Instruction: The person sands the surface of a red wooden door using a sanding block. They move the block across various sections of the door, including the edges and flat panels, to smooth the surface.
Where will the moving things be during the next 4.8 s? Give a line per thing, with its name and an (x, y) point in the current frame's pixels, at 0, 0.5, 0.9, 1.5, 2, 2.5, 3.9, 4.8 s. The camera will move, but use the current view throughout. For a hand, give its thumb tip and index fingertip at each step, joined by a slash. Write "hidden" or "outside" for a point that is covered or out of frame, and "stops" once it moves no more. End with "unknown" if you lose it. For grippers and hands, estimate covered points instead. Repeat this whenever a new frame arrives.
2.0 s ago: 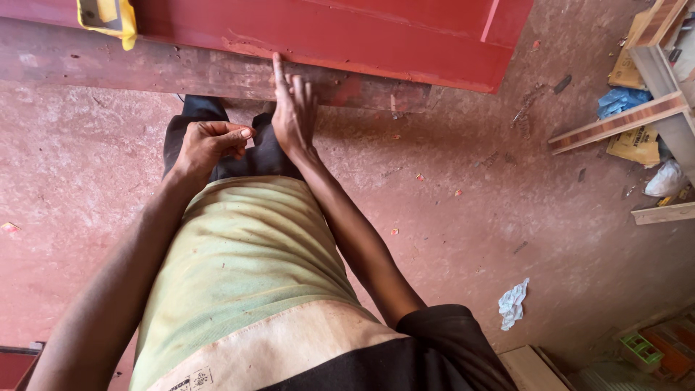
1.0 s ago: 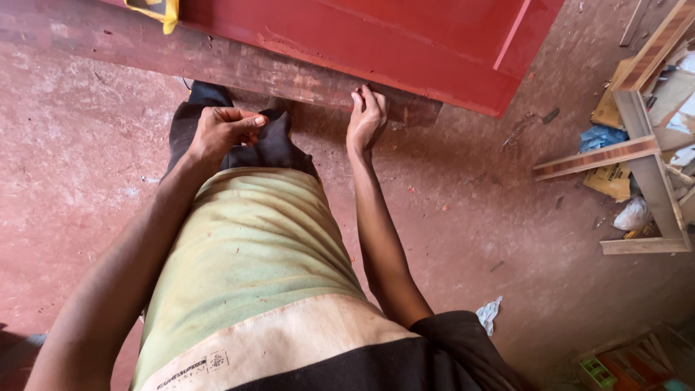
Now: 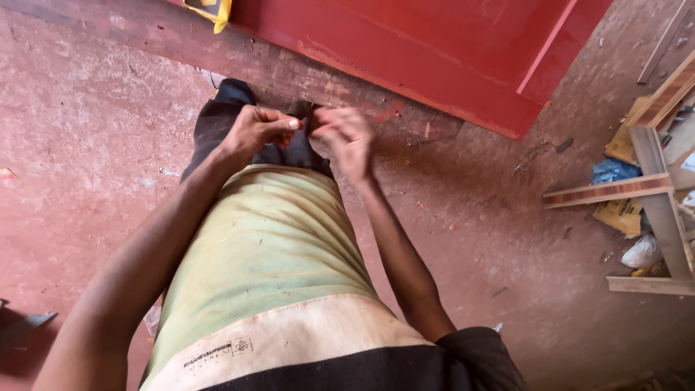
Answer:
left hand: (293, 124)/(296, 131) (302, 138)/(300, 146) (287, 124)/(288, 128) (285, 124)/(287, 130) (292, 123)/(293, 130) (286, 118)/(286, 125) (298, 112)/(298, 118) (334, 107)/(340, 121)
right hand: (323, 125)/(320, 124) (310, 140)/(308, 134) (399, 93)/(407, 83) (313, 79)/(316, 53) (405, 61)/(405, 31) (404, 75)/(405, 40) (407, 49)/(399, 26) (449, 99)/(444, 100)

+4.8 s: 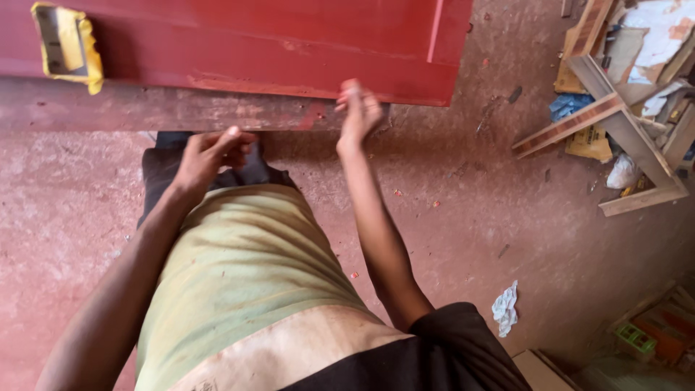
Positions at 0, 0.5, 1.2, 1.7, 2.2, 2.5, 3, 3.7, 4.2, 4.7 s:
left hand: (234, 131)/(250, 142) (209, 136)/(223, 144) (203, 137)/(216, 144) (202, 143)/(216, 151) (195, 142)/(209, 148) (205, 137)/(214, 149) (169, 131)/(184, 143) outside outside outside
right hand: (353, 87)/(348, 89) (403, 66)/(407, 58) (341, 66)/(357, 47) (291, 59)/(299, 36) (346, 44)/(351, 40) (323, 41)/(331, 44) (328, 37)/(336, 38) outside outside outside

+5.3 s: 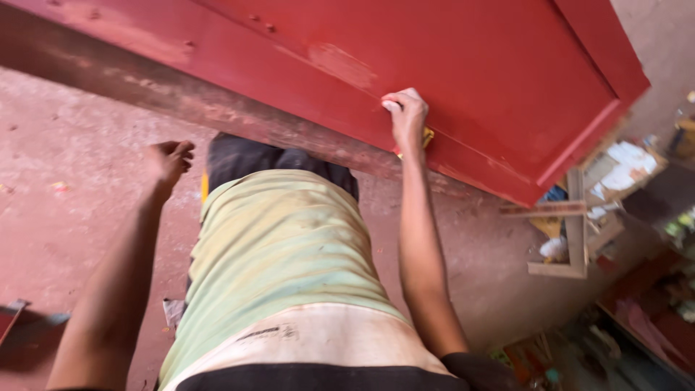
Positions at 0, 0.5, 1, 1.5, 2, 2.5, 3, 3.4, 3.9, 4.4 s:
pink plastic bag: hidden outside outside outside outside outside outside outside outside (233, 105)
left hand: (187, 143)/(192, 148) (199, 139)/(204, 148) (188, 149)/(196, 157) (191, 154)/(197, 162) (195, 146)/(203, 155) (197, 152)/(206, 157) (208, 173)/(217, 175) (173, 154)/(187, 158) outside (218, 91)/(228, 84)
right hand: (386, 102)/(385, 97) (320, 70)/(318, 63) (252, 1)/outside (273, 29)/(266, 27) (219, 18)/(213, 12) outside outside (239, 35)/(248, 27) (206, 88)/(209, 83) (259, 138)/(251, 134)

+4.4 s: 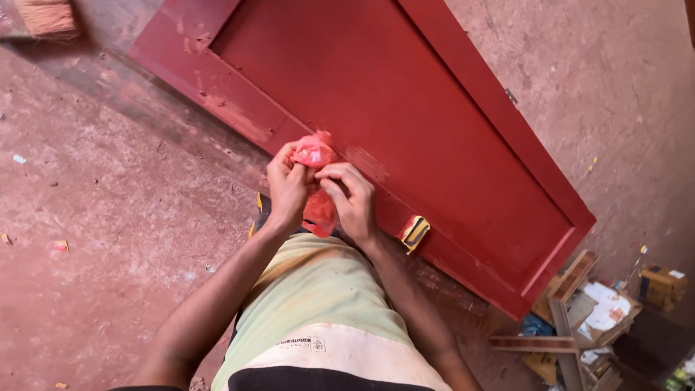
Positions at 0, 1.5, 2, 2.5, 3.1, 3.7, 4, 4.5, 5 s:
pink plastic bag: (314, 161) (345, 174) (354, 184) hidden hidden hidden hidden hidden hidden
small lump of red putty: hidden hidden (413, 212) (538, 257) (533, 253) (542, 256) stops
left hand: (305, 152)/(313, 148) (329, 169)/(327, 157) (333, 174)/(334, 169) unknown
right hand: (329, 182)/(325, 178) (350, 179)/(352, 174) (417, 217)/(419, 210) (538, 261)/(542, 260) (532, 261)/(540, 258) (530, 261)/(536, 250) (529, 276)/(530, 256) (524, 273)/(528, 261) (524, 255)/(531, 252)

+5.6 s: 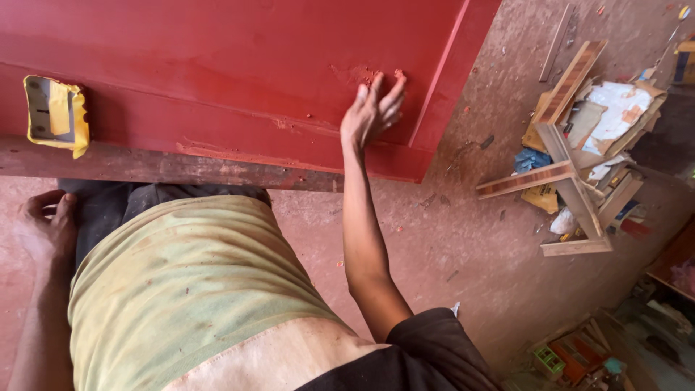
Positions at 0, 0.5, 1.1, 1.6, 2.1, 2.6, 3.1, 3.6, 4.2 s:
right hand: (362, 86)/(380, 73) (356, 76)/(371, 58) (351, 87)/(363, 66) (325, 86)/(342, 63) (315, 90)/(331, 62) (341, 98)/(327, 65) (366, 116)/(368, 85) (369, 121)/(362, 85) (375, 125)/(371, 88)

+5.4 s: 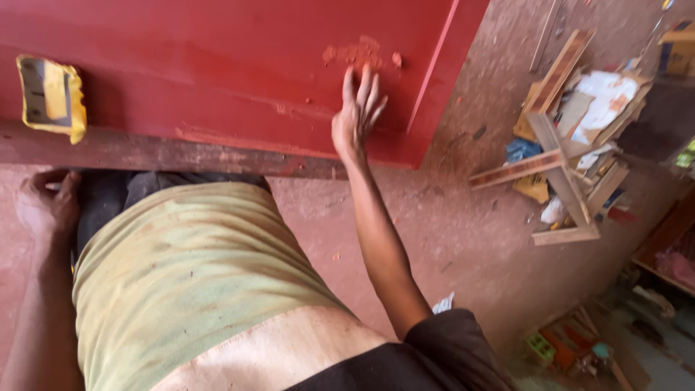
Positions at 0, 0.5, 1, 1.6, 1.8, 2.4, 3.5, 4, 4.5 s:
left hand: (72, 183)/(65, 179) (73, 182)/(65, 181) (73, 184)/(66, 184) (72, 186)/(66, 182) (72, 185)/(64, 180) (76, 182)/(69, 180) (78, 175)/(68, 173) (83, 174)/(72, 176) (88, 168)/(73, 170)
right hand: (358, 107)/(352, 66) (360, 107)/(350, 64) (351, 104)/(345, 62) (347, 97)/(337, 50) (352, 106)/(338, 62) (360, 99)/(348, 53) (389, 107)/(376, 64) (357, 106)/(363, 72) (332, 106)/(338, 79)

